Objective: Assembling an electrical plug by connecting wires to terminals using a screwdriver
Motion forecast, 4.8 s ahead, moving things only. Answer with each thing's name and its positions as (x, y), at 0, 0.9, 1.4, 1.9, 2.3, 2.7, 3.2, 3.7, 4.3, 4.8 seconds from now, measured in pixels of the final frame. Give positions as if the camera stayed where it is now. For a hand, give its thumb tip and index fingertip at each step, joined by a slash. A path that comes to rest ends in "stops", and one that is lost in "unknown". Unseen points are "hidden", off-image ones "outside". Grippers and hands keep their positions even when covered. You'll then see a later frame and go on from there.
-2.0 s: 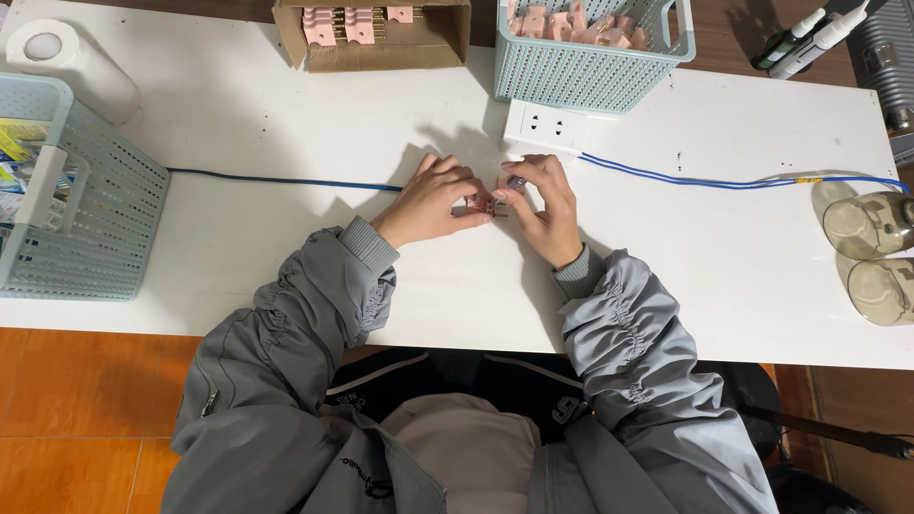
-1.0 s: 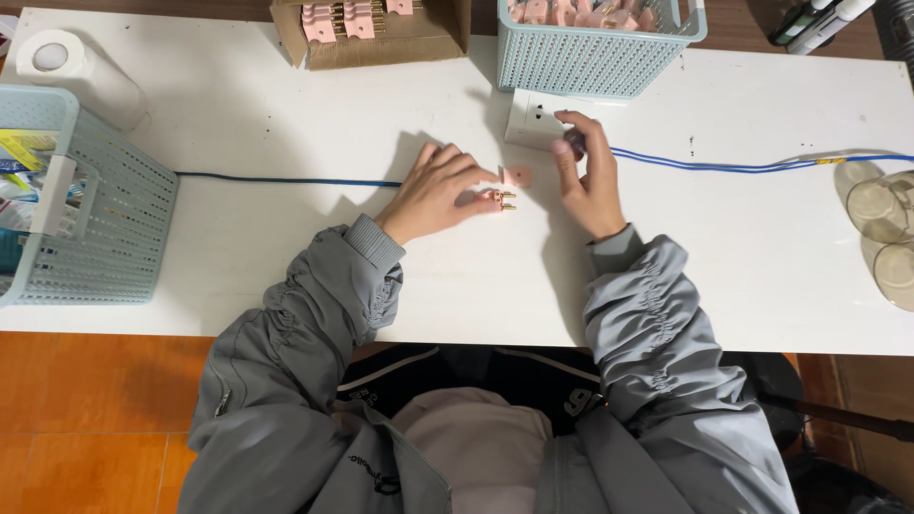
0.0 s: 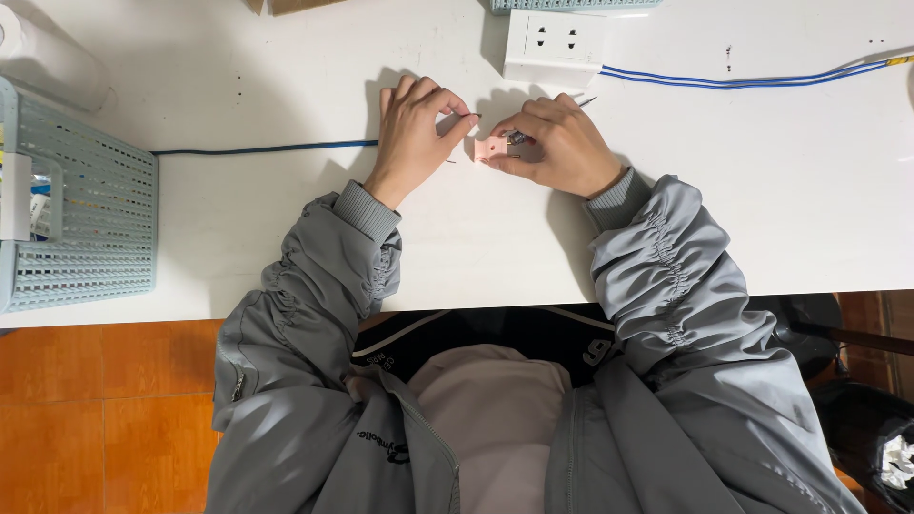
pink two-pin plug: (494, 152) (495, 154) (487, 141) (479, 112) (429, 47) (434, 51) (437, 55) (460, 76) (464, 77) (467, 79)
clear-handled screwdriver: (526, 136) (520, 144) (525, 133) (520, 115) (498, 108) (488, 102) (495, 97) stops
small metal screw: (477, 116) hidden hidden hidden (465, 102) (461, 101) (462, 102) hidden hidden hidden
left hand: (475, 119)/(462, 120) (490, 156)/(491, 148) (482, 144)/(482, 131) (474, 123)/(482, 112) (421, 70)/(419, 39) (432, 71)/(431, 43) (435, 74)/(435, 59) (464, 93)/(466, 76) (469, 99)/(468, 78) (462, 96)/(469, 82)
right hand: (493, 163)/(498, 137) (493, 166)/(503, 138) (486, 157)/(492, 123) (472, 126)/(486, 96) (477, 109)/(475, 97) (467, 101)/(469, 99) (467, 104)/(477, 99) (474, 90)/(484, 86) stops

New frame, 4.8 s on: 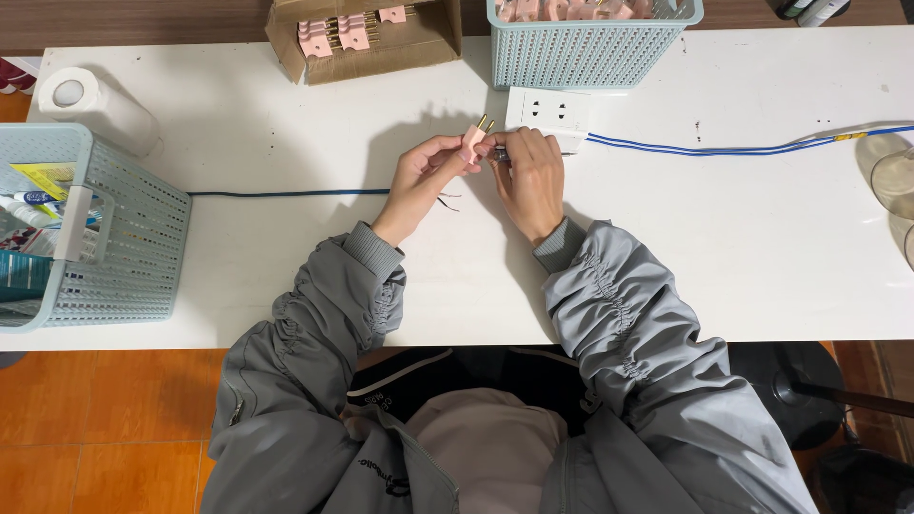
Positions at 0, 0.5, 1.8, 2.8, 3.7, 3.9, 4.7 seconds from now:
pink two-pin plug: (474, 138) (478, 147) (459, 125) (460, 127) (465, 136) stops
clear-handled screwdriver: (503, 153) (521, 143) (514, 148) (513, 154) (507, 154) stops
left hand: (470, 152)/(476, 142) (469, 153)/(479, 146) (450, 138)/(455, 127) (456, 143)/(456, 132) (468, 158)/(457, 141) stops
right hand: (481, 153)/(489, 149) (477, 148)/(501, 130) (515, 155)/(519, 139) (508, 159)/(513, 146) (501, 158)/(511, 148) (506, 162)/(516, 154) (508, 156)/(508, 154)

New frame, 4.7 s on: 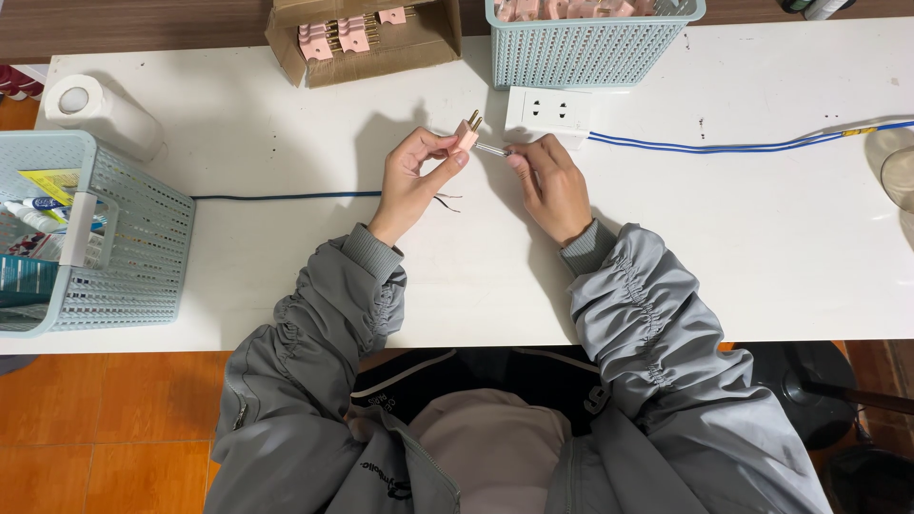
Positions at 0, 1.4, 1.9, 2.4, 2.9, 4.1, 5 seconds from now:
pink two-pin plug: (466, 137) (465, 136) (465, 136) (462, 133) (459, 137) (454, 145) (391, 31)
left hand: (469, 158)/(458, 141) (467, 156)/(455, 142) (467, 157)/(455, 142) (463, 153)/(453, 141) (457, 152)/(452, 144) (448, 154)/(450, 133) (401, 129)/(396, 99)
right hand: (509, 156)/(509, 154) (507, 160)/(516, 155) (506, 163)/(516, 155) (508, 165)/(518, 159) (501, 171)/(503, 177) (457, 152)/(461, 134) (399, 34)/(391, 28)

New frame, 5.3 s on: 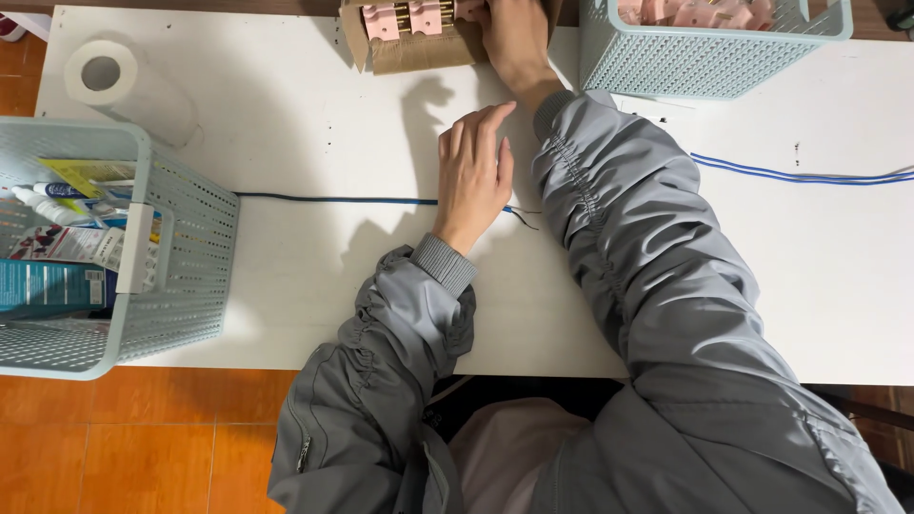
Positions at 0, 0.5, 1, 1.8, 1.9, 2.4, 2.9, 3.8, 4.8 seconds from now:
dark blue cable with stripped ends: (378, 200) (378, 200) (378, 200) (377, 195) (379, 191) (395, 190) (398, 197) (402, 200) (409, 203)
left hand: (502, 141)/(511, 105) (501, 145)/(517, 115) (504, 144)/(512, 115) (525, 208)/(519, 205) (530, 202)/(526, 205) (566, 207)/(558, 212) (577, 211)/(561, 219) (579, 209)/(561, 217) (577, 204)/(556, 212)
right hand: (488, 9)/(492, 13) (487, 6)/(492, 19) (485, 15)/outside (607, 206)/(589, 192) (602, 200)/(589, 187) (592, 213)/(590, 196) (588, 211)/(586, 203) (593, 201)/(590, 204) (598, 197)/(598, 198)

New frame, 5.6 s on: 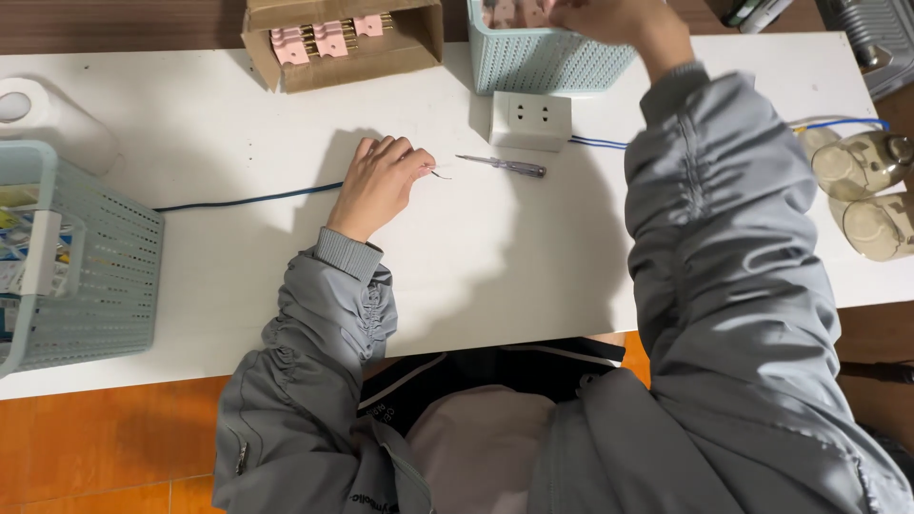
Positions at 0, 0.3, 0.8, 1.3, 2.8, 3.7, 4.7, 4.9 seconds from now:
clear-handled screwdriver: (507, 164) (507, 164) (507, 164) (507, 164) (563, 131) (531, 156) (516, 166) (509, 176)
pink two-pin plug: hidden hidden hidden (583, 7) (480, 187) (486, 197) stops
left hand: (414, 169)/(426, 169) (414, 171)/(417, 172) (413, 170)/(415, 175) (412, 172)/(413, 177) (474, 198)/(487, 162) (492, 205)/(480, 188) (491, 210)/(480, 190) (487, 214)/(477, 194)
right hand: (554, 13)/(567, 25) (552, 47)/(543, 31) (578, 17)/(553, 34) (582, 2)/(561, 3) (559, 131)/(554, 120) (532, 160)/(527, 130) (518, 172)/(508, 142) (508, 177)/(500, 155)

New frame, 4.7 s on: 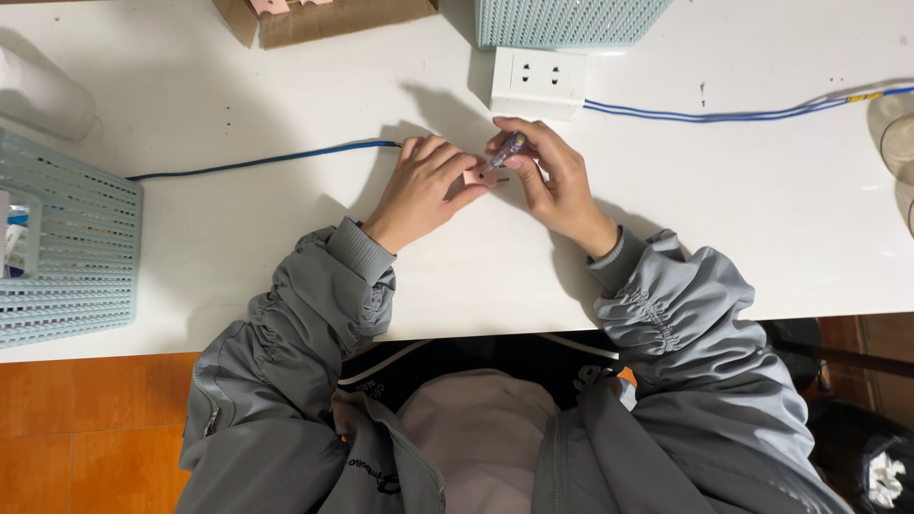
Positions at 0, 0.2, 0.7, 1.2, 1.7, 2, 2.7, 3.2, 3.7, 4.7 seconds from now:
clear-handled screwdriver: (504, 150) (495, 162) stops
right hand: (511, 154)/(500, 118) (498, 159)/(488, 134) (488, 160)/(480, 152) (483, 166)/(478, 146) (481, 175)/(470, 150) (487, 172)/(477, 133) (488, 168)/(478, 131) (484, 168)/(478, 135) (493, 160)/(483, 126) (486, 168)/(478, 133)

